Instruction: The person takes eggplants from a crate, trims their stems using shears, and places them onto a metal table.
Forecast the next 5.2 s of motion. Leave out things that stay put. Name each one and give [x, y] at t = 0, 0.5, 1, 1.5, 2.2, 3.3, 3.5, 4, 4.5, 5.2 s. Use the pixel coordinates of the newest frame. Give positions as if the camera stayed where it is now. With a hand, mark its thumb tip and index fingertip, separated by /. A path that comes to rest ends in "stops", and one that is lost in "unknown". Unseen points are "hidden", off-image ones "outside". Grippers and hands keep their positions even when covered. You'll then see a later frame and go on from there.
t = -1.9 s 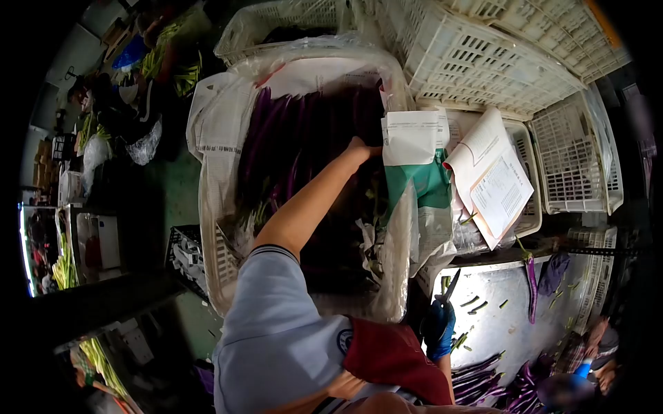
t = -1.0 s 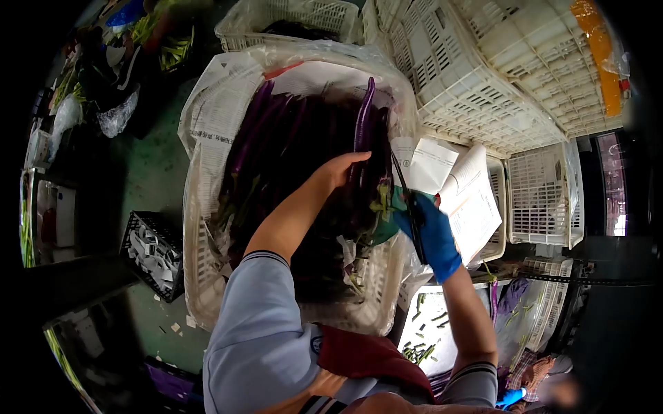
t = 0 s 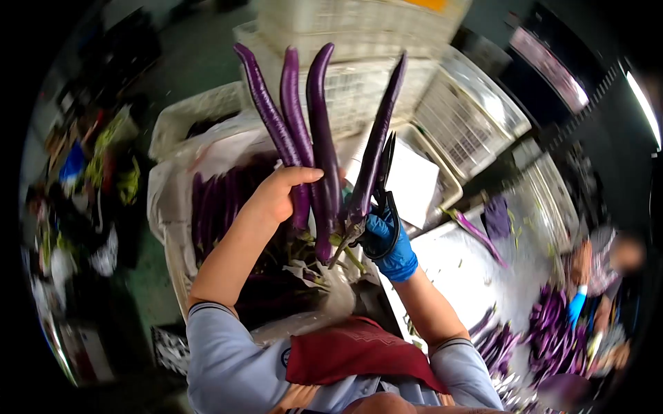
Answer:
black shears: [381, 191] [467, 289] [461, 309] [473, 323] [477, 328] [468, 347] [462, 349] [451, 350] [444, 349] [442, 349]
bunch of purple eggplants: [302, 155] [400, 203] [428, 232] [415, 268] [438, 280] [462, 281] [461, 275] [466, 274] [464, 286] [472, 350]
dark curved eggplant: [375, 145] [483, 274] [476, 277] stops
left hand: [315, 173]/[335, 152] [438, 245]/[442, 239] [462, 278]/[463, 273] [456, 289]/[456, 282] [474, 281]/[477, 284] [499, 287]/[503, 292] [497, 286]/[494, 286] [497, 293]/[492, 292] [498, 302]/[492, 301] [492, 338]/[505, 341]
right hand: [365, 219]/[360, 184] [462, 282]/[469, 277] [461, 314]/[451, 306] [460, 329]/[468, 316] [470, 331]/[475, 322] [473, 356]/[456, 349] [460, 354]/[451, 349] [450, 347]/[445, 343] [443, 345]/[442, 340] [439, 345]/[437, 341]

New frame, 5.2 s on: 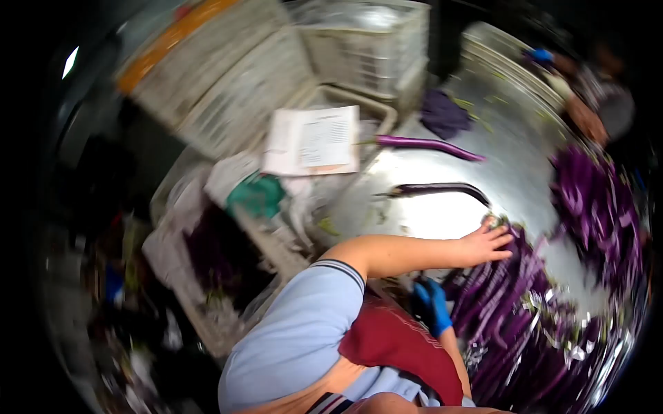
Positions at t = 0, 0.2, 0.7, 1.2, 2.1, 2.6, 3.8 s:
black shears: [423, 290] [441, 280] [336, 247] [319, 238] [308, 241] [311, 242] [419, 274]
bunch of purple eggplants: [489, 274] [485, 261] stops
bunch of purple eggplants: hidden hidden hidden [220, 249] [236, 245] [233, 242] [346, 174]
left hand: [487, 256]/[508, 254] [354, 178]/[362, 154] [215, 248]/[203, 248] [220, 243]/[203, 244] [236, 236]/[234, 239] [233, 234]/[228, 238] [336, 153]/[368, 150]
right hand: [414, 287]/[414, 282] [435, 281]/[430, 278] [334, 253]/[334, 252] [318, 243]/[317, 244] [307, 247]/[306, 246] [307, 257]/[307, 250] [412, 288]/[407, 272]

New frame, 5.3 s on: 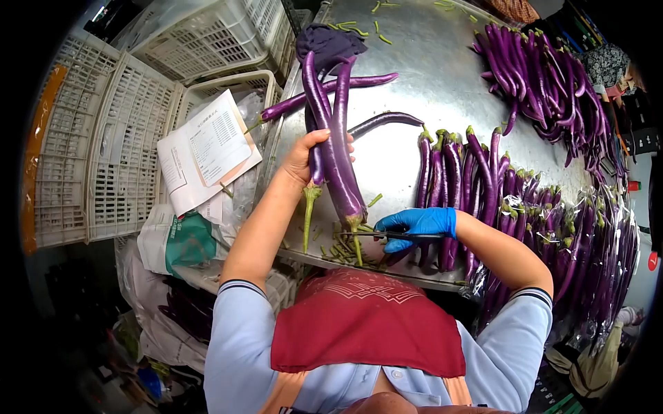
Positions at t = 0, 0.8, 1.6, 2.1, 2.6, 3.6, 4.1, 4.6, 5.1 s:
black shears: [388, 235] [391, 250] [367, 264] [333, 268] [299, 271] [261, 270] [275, 260] [282, 246] [392, 199]
bunch of purple eggplants: [334, 145] [379, 126] [443, 195] [453, 183] stops
bunch of purple eggplants: hidden hidden hidden hidden [175, 332] [179, 328] [140, 360] [206, 280] [378, 212]
left hand: [325, 130]/[348, 136] [358, 153]/[365, 123] [452, 197]/[488, 199] [508, 187]/[506, 168] [171, 293]/[164, 291] [192, 322]/[184, 323] [153, 352]/[145, 329] [229, 249]/[262, 212] [371, 209]/[374, 183]
right hand: [386, 251]/[377, 238] [382, 262]/[381, 246] [361, 274]/[359, 255] [327, 285]/[323, 280] [299, 279]/[299, 276] [262, 277]/[260, 274] [277, 273]/[274, 267] [275, 269]/[266, 239] [373, 204]/[375, 173]

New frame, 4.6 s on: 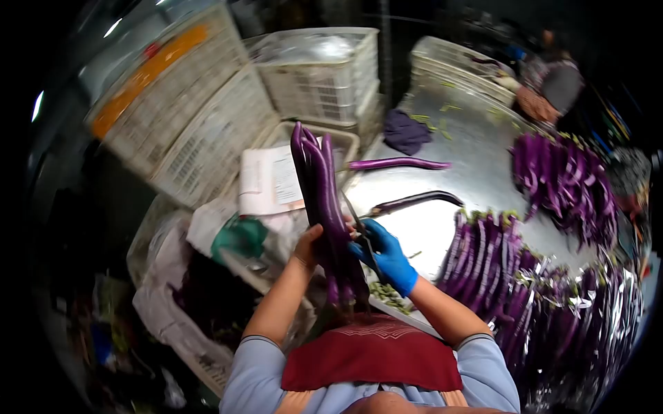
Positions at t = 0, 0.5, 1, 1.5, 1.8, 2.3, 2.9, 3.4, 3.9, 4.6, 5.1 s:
black shears: [363, 234] [438, 234] [448, 281] [424, 280] [433, 279] [429, 280] [426, 282] [440, 276] [435, 259] [418, 253] [420, 252]
bunch of purple eggplants: [326, 212] [435, 220] [408, 202] [414, 203] [404, 195] [403, 187] [405, 193] [400, 190] [395, 180] [388, 179] [380, 181]
left hand: [318, 226]/[347, 216] [424, 233]/[427, 222] [401, 199]/[409, 207] [408, 201]/[416, 208] [403, 191]/[407, 198] [406, 188]/[407, 191] [408, 190]/[408, 193] [401, 185]/[404, 191] [406, 190]/[397, 182] [405, 199]/[394, 189] [398, 197]/[389, 190]
right hand: [350, 249]/[352, 227] [425, 232]/[429, 216] [447, 295]/[441, 282] [420, 290]/[414, 278] [430, 293]/[427, 277] [421, 287]/[424, 283] [418, 286]/[424, 284] [436, 291]/[440, 277] [433, 271]/[438, 260] [419, 254]/[425, 252] [422, 252]/[427, 251]

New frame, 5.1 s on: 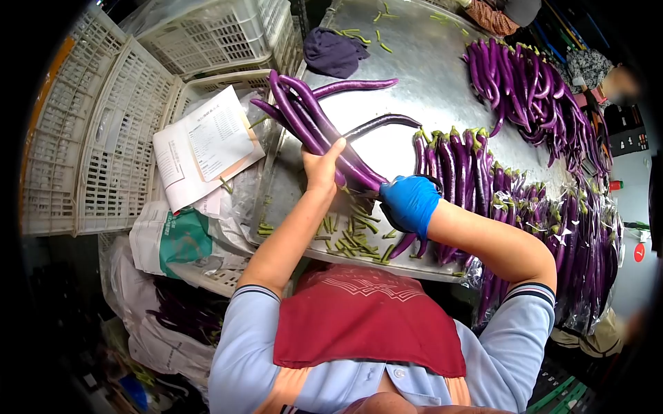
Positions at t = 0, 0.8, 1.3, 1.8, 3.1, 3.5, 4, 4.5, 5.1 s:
black shears: [387, 205] [403, 189] [431, 212] [408, 242] [445, 187] [520, 216] [517, 204] stops
bunch of purple eggplants: [316, 132] [337, 129] [406, 125] [419, 96] [391, 179] [428, 180] [434, 173] [421, 170] [427, 179]
thick purple eggplant: hidden hidden hidden hidden hidden [501, 193] [501, 179] stops
left hand: [343, 140]/[330, 133] [359, 148]/[344, 136] [420, 161]/[402, 137] [422, 140]/[404, 105] [382, 167]/[401, 175] [407, 172]/[419, 171] [449, 197]/[434, 153] [425, 184]/[415, 148] [420, 181]/[426, 171]
right hand: [390, 206]/[395, 202] [383, 216]/[383, 209] [414, 227]/[415, 220] [409, 249]/[407, 243] [437, 197]/[447, 179] [504, 231]/[512, 210] [502, 214]/[511, 192] stops

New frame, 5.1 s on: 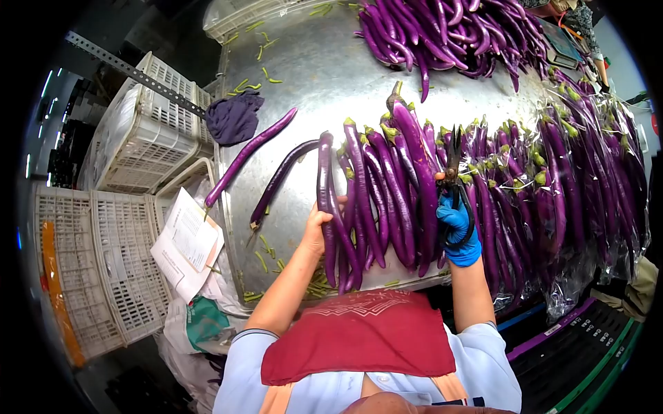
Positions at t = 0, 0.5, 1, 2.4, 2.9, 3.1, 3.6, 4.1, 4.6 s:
black shears: [453, 181] [447, 187] [445, 193] [358, 209] [357, 220] [360, 224] [350, 239] [300, 264] [245, 318]
dark curved eggplant: [278, 177] [278, 177] [278, 177] [278, 177] [266, 158] [261, 154] [258, 164] stops
thick purple eggplant: [418, 166] [414, 177] [410, 184] [268, 215] [260, 177] [245, 180] [223, 213] [194, 336] [178, 393]
left hand: [331, 215]/[343, 195] [366, 210]/[338, 175] [340, 209]/[320, 177] [252, 209]/[258, 206] [248, 177]/[252, 175] [239, 172]/[244, 170] [228, 211]/[223, 205] [175, 351]/[179, 341] [187, 393]/[180, 390]
right hand: [439, 216]/[435, 176] [434, 226]/[430, 186] [431, 232]/[427, 192] [346, 231]/[348, 202] [349, 237]/[351, 210] [351, 243]/[351, 217] [341, 255]/[337, 232] [306, 282]/[296, 264] [257, 331]/[247, 320]

